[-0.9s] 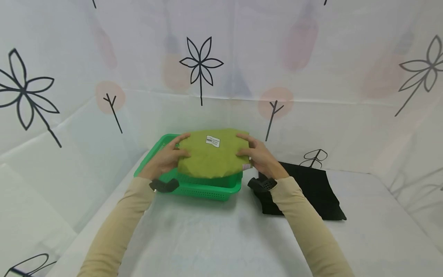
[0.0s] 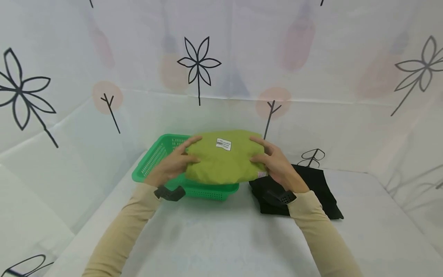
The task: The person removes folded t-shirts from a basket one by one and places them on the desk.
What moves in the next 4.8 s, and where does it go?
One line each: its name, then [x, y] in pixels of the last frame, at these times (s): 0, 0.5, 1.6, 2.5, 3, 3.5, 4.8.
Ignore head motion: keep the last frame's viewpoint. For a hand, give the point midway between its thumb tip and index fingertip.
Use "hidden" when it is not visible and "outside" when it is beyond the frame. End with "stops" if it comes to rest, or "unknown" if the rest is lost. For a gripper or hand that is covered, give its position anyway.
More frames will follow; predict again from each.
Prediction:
folded lime green t-shirt: [225, 157] [238, 159] [279, 188] [303, 217] [310, 233] [312, 246] [310, 250]
left hand: [207, 148] [220, 151] [254, 178] [277, 204] [284, 220] [285, 233] [281, 240]
right hand: [257, 147] [272, 150] [317, 181] [343, 210] [348, 227] [348, 239] [345, 246]

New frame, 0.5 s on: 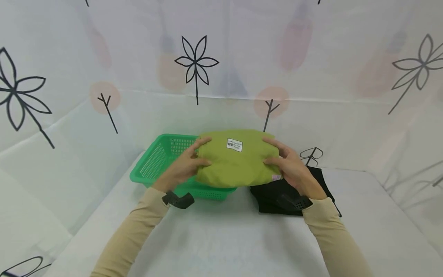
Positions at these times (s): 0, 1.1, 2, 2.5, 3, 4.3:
folded lime green t-shirt: [237, 158] [277, 187] [302, 216] [308, 232] [310, 245] [308, 249]
left hand: [218, 151] [253, 178] [275, 203] [282, 219] [284, 232] [280, 239]
right hand: [270, 149] [315, 179] [341, 209] [346, 225] [346, 237] [344, 244]

